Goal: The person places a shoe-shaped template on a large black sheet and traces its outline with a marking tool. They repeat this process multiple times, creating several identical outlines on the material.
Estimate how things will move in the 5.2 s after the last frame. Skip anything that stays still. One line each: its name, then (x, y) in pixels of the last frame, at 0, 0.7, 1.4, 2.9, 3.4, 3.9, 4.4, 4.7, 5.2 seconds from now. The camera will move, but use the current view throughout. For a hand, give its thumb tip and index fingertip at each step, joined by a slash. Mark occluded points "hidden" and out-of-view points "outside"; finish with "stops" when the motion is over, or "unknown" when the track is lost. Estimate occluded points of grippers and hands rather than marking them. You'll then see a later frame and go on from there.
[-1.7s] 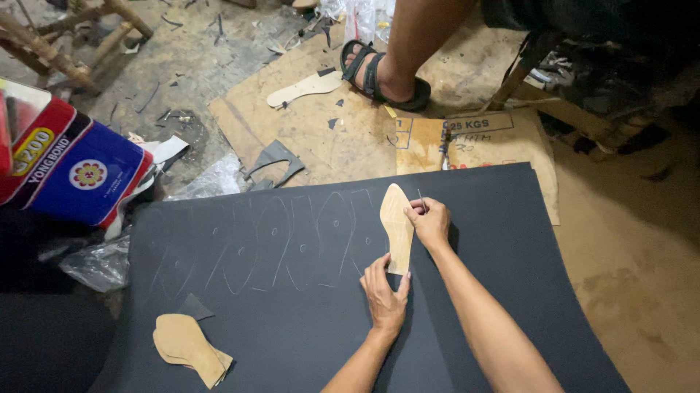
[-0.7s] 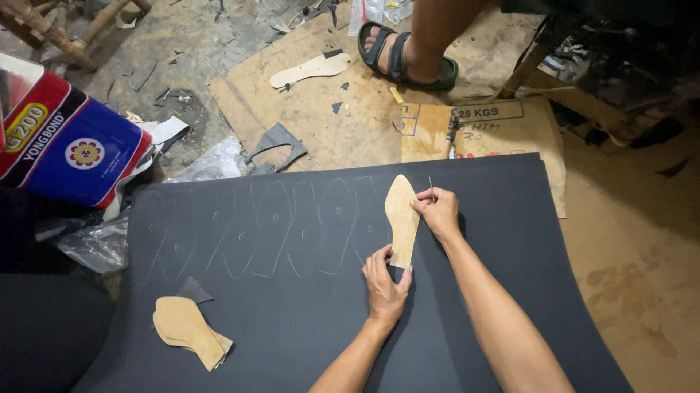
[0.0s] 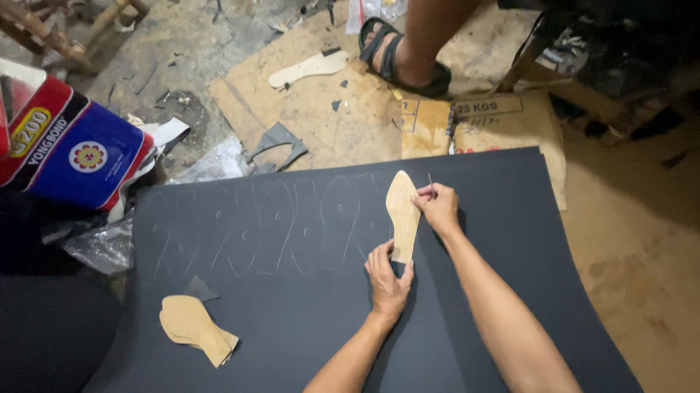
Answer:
thin silver marking pen: (432, 186) (419, 187) (403, 226) (392, 241) (391, 213) (395, 173) (416, 170) (424, 209) (411, 249)
left hand: (410, 263)/(393, 242) (432, 258)/(418, 242) (438, 273)/(433, 254) (438, 264)/(432, 242) (433, 257)/(428, 236) (423, 235)/(405, 203) (421, 233)/(406, 205) (422, 221)/(409, 195) (411, 212)/(403, 189)
right hand: (412, 197)/(420, 193) (410, 185)/(412, 188) (401, 222)/(399, 230) (387, 241)/(391, 242) (384, 217)/(394, 217) (390, 175)/(396, 177) (412, 169)/(414, 172) (424, 206)/(426, 206) (413, 252)/(411, 252)

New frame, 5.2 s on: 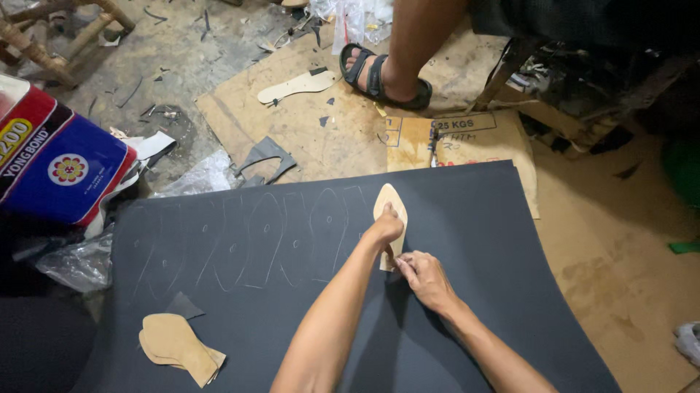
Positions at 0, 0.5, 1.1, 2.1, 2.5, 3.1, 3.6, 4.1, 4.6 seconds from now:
tan cardboard shoe template: (392, 223) (391, 223) (440, 240) (413, 226) (414, 227) (414, 227) (414, 218) (412, 216) (405, 208)
thin silver marking pen: (398, 261) (403, 264) (432, 265) (434, 218) (437, 217) (433, 212) (414, 243) (405, 232) (403, 189)
left hand: (397, 224)/(388, 202) (403, 226)/(393, 207) (405, 249)/(409, 242) (427, 272)/(408, 248) (424, 274)/(410, 253) (422, 279)/(414, 257) (439, 281)/(436, 252) (433, 278)/(432, 252) (426, 243)/(429, 216)
right hand: (400, 264)/(398, 264) (406, 264)/(410, 268) (445, 241)/(430, 249) (421, 214)/(428, 217) (420, 218)/(428, 217) (422, 213)/(428, 212) (414, 235)/(416, 237) (403, 226)/(408, 229) (399, 183)/(403, 183)

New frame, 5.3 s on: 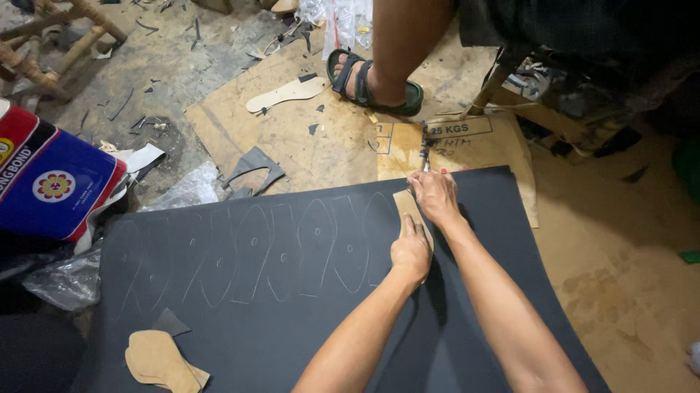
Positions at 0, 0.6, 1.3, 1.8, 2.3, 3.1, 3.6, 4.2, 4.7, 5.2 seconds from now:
tan cardboard shoe template: (415, 225) (417, 227) (419, 228) (421, 230) (419, 231) (418, 231) (443, 228) (428, 220) (430, 226) (430, 227)
thin silver marking pen: (412, 183) (426, 197) (436, 266) (412, 265) (430, 271) (446, 252) (460, 255) (453, 209) stops
left hand: (420, 264)/(414, 222) (419, 250)/(415, 219) (415, 252)/(419, 219) (407, 243)/(414, 227) (407, 235)/(414, 227) (412, 234)/(417, 226) (419, 233)/(423, 226) (439, 277)/(415, 245) (437, 274)/(422, 252) (439, 275)/(430, 256)
right hand: (408, 177)/(410, 178) (429, 195)/(426, 192) (436, 264)/(436, 263) (415, 264)/(414, 259) (431, 266)/(431, 269) (451, 230)/(442, 245) (454, 227)/(441, 233) (436, 205)/(439, 204) (438, 214)/(443, 207) (439, 215)/(443, 209)

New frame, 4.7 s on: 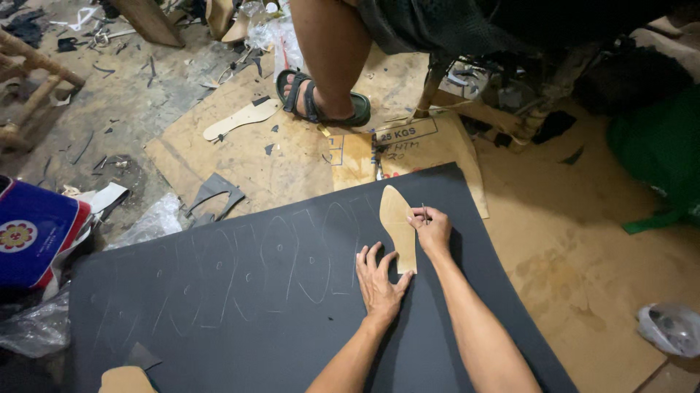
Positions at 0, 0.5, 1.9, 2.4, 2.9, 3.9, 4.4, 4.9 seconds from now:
thin silver marking pen: (424, 213) (424, 212) (416, 207) (398, 256) (395, 238) (405, 185) (426, 242) (428, 220)
left hand: (410, 274)/(394, 255) (412, 276)/(401, 258) (426, 273)/(420, 265) (443, 285)/(444, 261) (438, 274)/(433, 241) (417, 267)/(407, 237) (413, 260)/(406, 235) (418, 269)/(405, 236)
right hand: (407, 215)/(411, 209) (407, 217)/(411, 210) (409, 202)/(412, 205) (395, 256)/(401, 259) (392, 240)/(402, 241) (403, 180)/(405, 181) (425, 239)/(424, 236) (429, 214)/(426, 214)

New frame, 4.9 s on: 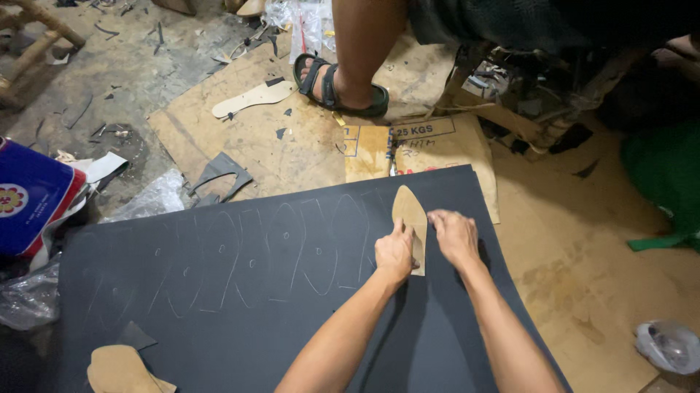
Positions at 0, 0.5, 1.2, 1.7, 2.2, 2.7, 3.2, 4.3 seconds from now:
tan cardboard shoe template: (411, 228) (410, 227) (409, 222) (438, 228) stops
thin silver marking pen: (432, 219) (419, 272) (440, 254) (463, 227) (455, 221) (455, 221) (456, 221) (475, 232)
left hand: (416, 267)/(407, 233) (412, 262)/(405, 228) (412, 248)/(391, 229) (419, 244)/(407, 219) (445, 272)/(420, 238) (445, 270)/(421, 237) (444, 272)/(435, 250) (453, 280)/(452, 249)
right hand: (434, 214)/(430, 213) (422, 272)/(420, 273) (437, 247)/(423, 253) (441, 223)/(445, 217) (440, 219)/(448, 208) (441, 219)/(449, 210) (440, 219)/(449, 211) (486, 210)/(473, 223)

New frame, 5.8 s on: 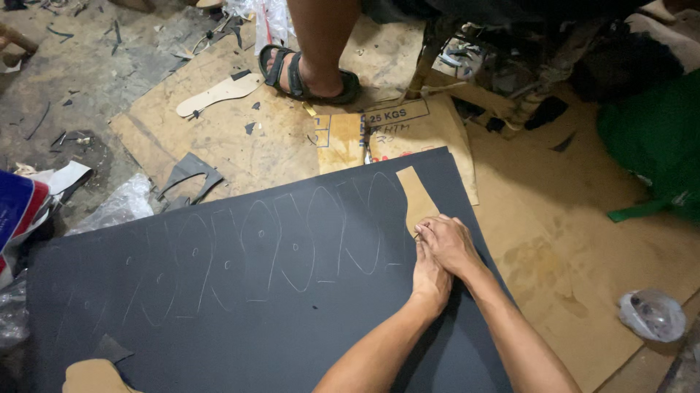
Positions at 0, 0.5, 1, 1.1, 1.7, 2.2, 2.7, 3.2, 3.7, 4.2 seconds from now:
tan cardboard shoe template: (421, 209) (420, 204) (410, 199) (411, 197) (426, 207) (428, 211) (425, 213) (427, 214) (425, 214) (418, 206)
thin silver marking pen: (420, 233) (412, 223) (403, 182) (404, 175) (417, 162) (442, 199) (435, 251) (437, 256) (449, 234) (442, 243)
left hand: (445, 271)/(442, 241) (449, 268)/(451, 236) (436, 236)/(425, 208) (435, 230)/(421, 202) (431, 233)/(421, 208) (426, 239)/(421, 206) (408, 237)/(425, 218) (409, 224)/(415, 214) (408, 226)/(419, 222) (420, 225)/(400, 207)
right hand: (420, 227)/(420, 230) (411, 216)/(414, 221) (405, 174)/(405, 175) (404, 167)/(403, 170) (419, 155)/(418, 159) (448, 191)/(442, 194) (440, 250)/(434, 249) (441, 254)/(437, 254) (453, 226)/(448, 227) (447, 226)/(436, 235)

